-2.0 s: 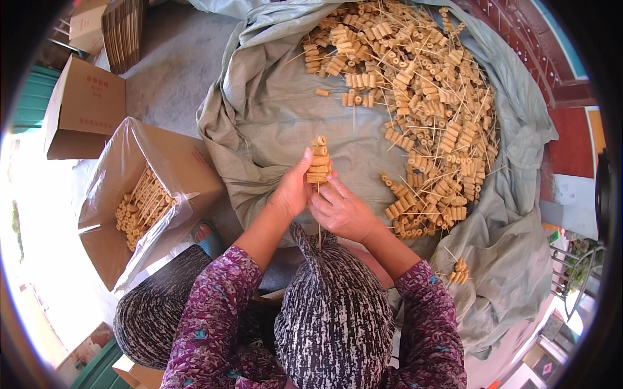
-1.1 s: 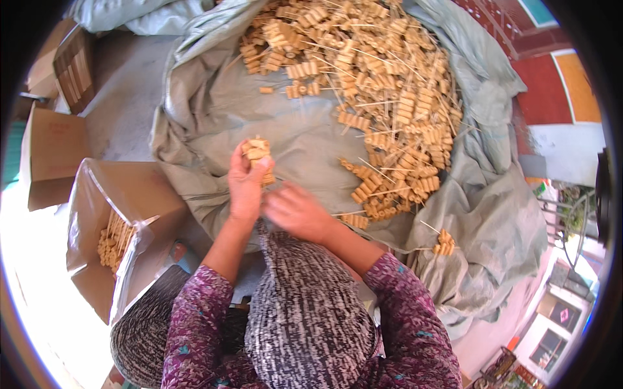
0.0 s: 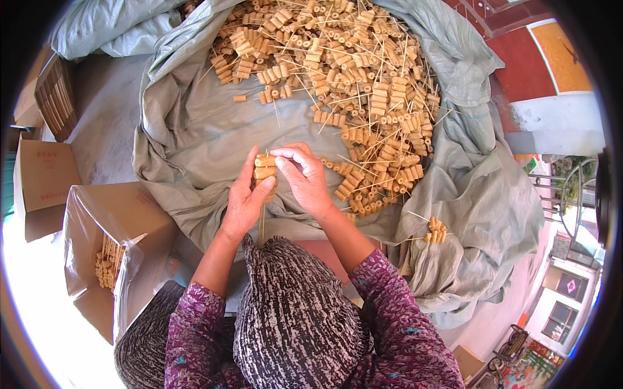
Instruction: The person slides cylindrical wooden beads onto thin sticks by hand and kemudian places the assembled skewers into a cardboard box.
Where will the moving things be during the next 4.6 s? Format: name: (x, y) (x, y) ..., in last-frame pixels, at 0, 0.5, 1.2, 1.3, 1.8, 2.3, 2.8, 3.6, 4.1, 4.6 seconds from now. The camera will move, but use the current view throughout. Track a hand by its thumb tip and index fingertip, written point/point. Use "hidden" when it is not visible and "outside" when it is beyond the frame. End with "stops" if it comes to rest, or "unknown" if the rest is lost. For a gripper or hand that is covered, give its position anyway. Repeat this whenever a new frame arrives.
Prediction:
bunch of beaded skewers: (265, 171) (233, 176) (230, 177) (230, 178) (217, 169) (191, 174) (153, 189) (161, 195) (148, 201) (163, 194)
left hand: (270, 179)/(254, 147) (224, 166)/(230, 154) (220, 168)/(227, 158) (221, 168)/(228, 159) (205, 162)/(213, 151) (160, 174)/(179, 153) (125, 197)/(136, 168) (131, 198)/(142, 176) (127, 199)/(141, 175) (135, 198)/(149, 170)
right hand: (279, 160)/(276, 154) (374, 164)/(367, 163) (378, 171)/(371, 170) (383, 167)/(374, 168) (368, 193)/(360, 190) (233, 153)/(238, 169) (185, 220)/(200, 214) (185, 224)/(206, 216) (210, 233)/(230, 221) (318, 98)/(329, 101)

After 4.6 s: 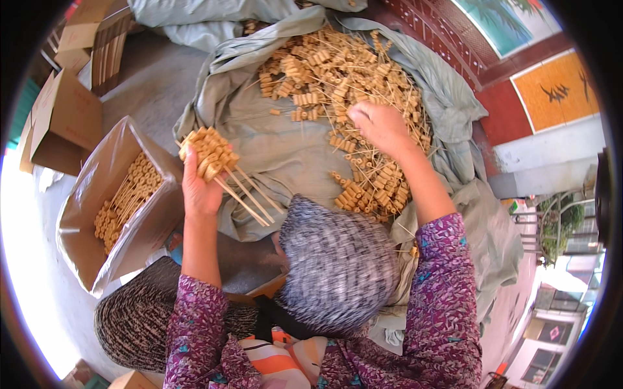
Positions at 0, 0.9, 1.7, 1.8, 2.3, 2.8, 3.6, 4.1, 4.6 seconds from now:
bunch of beaded skewers: (211, 156) (252, 166) (250, 160) (250, 160) (252, 157) (171, 95) (141, 230) (146, 233) (147, 230)
left hand: (187, 149)/(205, 133) (245, 156)/(252, 149) (234, 153)/(241, 133) (234, 154)/(242, 134) (232, 152)/(256, 137) (180, 105)/(187, 61) (152, 247)/(138, 205) (155, 247)/(141, 208) (145, 236)/(139, 208)
right hand: (351, 114)/(355, 120) (381, 168)/(377, 173) (282, 200)/(285, 197) (280, 203)/(282, 200) (279, 208)/(279, 206) (283, 204)/(280, 205) (283, 215)/(284, 214) stops

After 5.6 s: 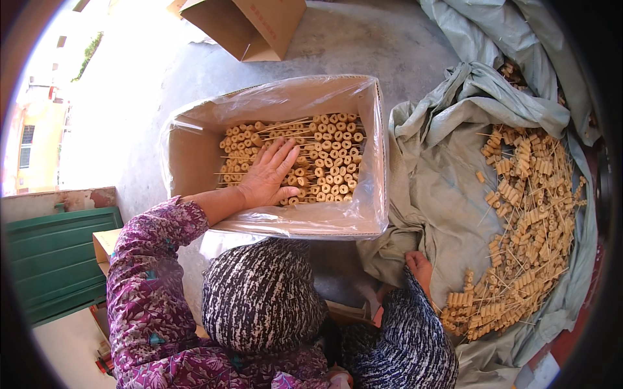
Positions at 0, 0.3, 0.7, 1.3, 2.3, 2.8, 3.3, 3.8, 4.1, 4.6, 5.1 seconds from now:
bunch of beaded skewers: hidden hidden hidden hidden (455, 251) (442, 250) (445, 242) (432, 225) (441, 231) (436, 226) (432, 225)
left hand: (297, 192)/(295, 148) (293, 193)/(296, 149) (272, 146)/(271, 117) (434, 280)/(455, 265) (462, 255)/(465, 242) (447, 238)/(449, 234) (450, 238)/(455, 222) (439, 218)/(443, 207) (446, 213)/(452, 210) (446, 214)/(445, 206) (438, 208)/(443, 207)
right hand: (408, 257)/(407, 257) (409, 256)/(407, 256) (407, 252)/(406, 249) (447, 301)/(451, 297) (438, 270)/(431, 275) (426, 275)/(425, 279) (440, 272)/(436, 273) (461, 271)/(469, 268) (461, 244)/(464, 236) (447, 239)/(452, 235) (479, 274)/(484, 266)

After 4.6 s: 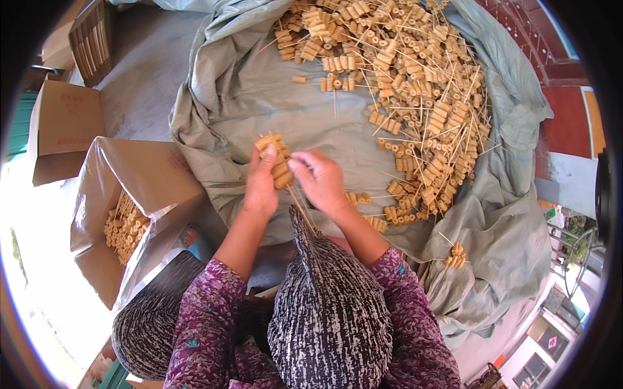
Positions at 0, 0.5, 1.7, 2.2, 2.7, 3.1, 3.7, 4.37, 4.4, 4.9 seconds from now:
bunch of beaded skewers: (275, 162) (275, 163) (274, 153) (256, 148) (280, 152) (283, 156) (282, 160) (242, 185) (237, 191) (215, 229)
left hand: (271, 145)/(274, 137) (260, 147)/(274, 139) (279, 145)/(258, 130) (231, 134)/(259, 123) (260, 143)/(272, 120) (276, 149)/(280, 130) (270, 153)/(287, 135) (220, 239)/(226, 122) (218, 249)/(221, 126) (183, 292)/(196, 171)
right hand: (297, 162)/(301, 153) (394, 153)/(392, 142) (284, 147)/(287, 146) (353, 203)/(351, 194) (331, 142)/(328, 135) (303, 143)/(296, 136) (300, 141)/(291, 131) (269, 73)/(275, 83) (253, 81)/(263, 87) (218, 140)/(234, 135)

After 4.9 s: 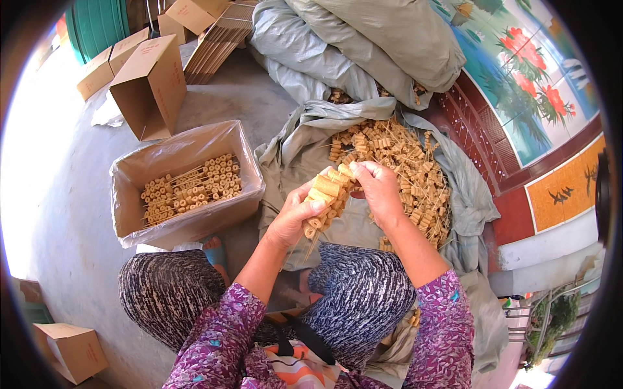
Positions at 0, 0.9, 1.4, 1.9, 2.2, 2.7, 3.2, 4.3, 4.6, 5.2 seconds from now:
bunch of beaded skewers: (326, 198) (203, 155) (196, 169) (188, 172) (187, 173) (183, 182) (183, 184) stops
left hand: (322, 203)/(330, 172) (211, 175)/(226, 143) (201, 182)/(216, 170) (187, 184)/(205, 170) (185, 188)/(205, 171) (182, 201)/(193, 172) (195, 194)/(191, 168) (172, 195)/(168, 188) (172, 195)/(169, 185) (206, 232)/(205, 199)
right hand: (353, 164)/(347, 169) (319, 200)/(311, 198) (296, 222)/(293, 217) (297, 224)/(294, 219) (299, 224)/(296, 219) (302, 226)/(299, 221) (297, 225)/(294, 221) (293, 224)/(289, 219) (289, 224)/(286, 218) (281, 210)/(273, 198)

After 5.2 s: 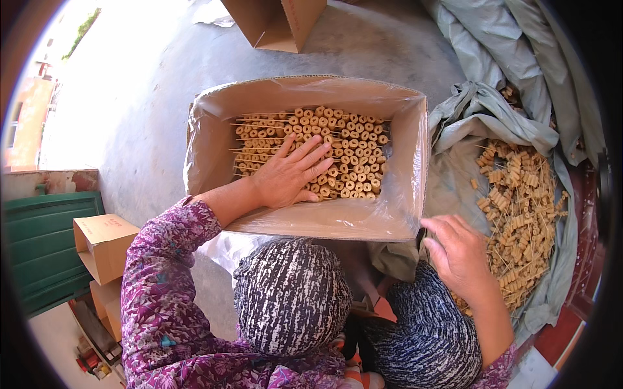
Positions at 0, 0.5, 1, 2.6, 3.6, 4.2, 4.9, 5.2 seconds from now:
single beaded skewer: hidden hidden hidden hidden hidden (477, 300) (446, 261) (440, 227)
plastic-lined cardboard box: (308, 159) (309, 161) (308, 162) (312, 158) (345, 157) stops
left hand: (317, 199)/(331, 158) (290, 174)/(298, 162) (293, 194)/(299, 183) (300, 151)/(305, 132) (421, 150)/(434, 130) (431, 282)/(437, 271) (446, 253)/(445, 255) (442, 232)/(445, 219)
right hand: (426, 243)/(425, 224) (410, 241)/(420, 240) (407, 236)/(418, 236) (404, 230)/(415, 230) (420, 271)/(416, 264) (462, 303)/(468, 303) (426, 279)/(432, 272) (487, 283)/(491, 278)

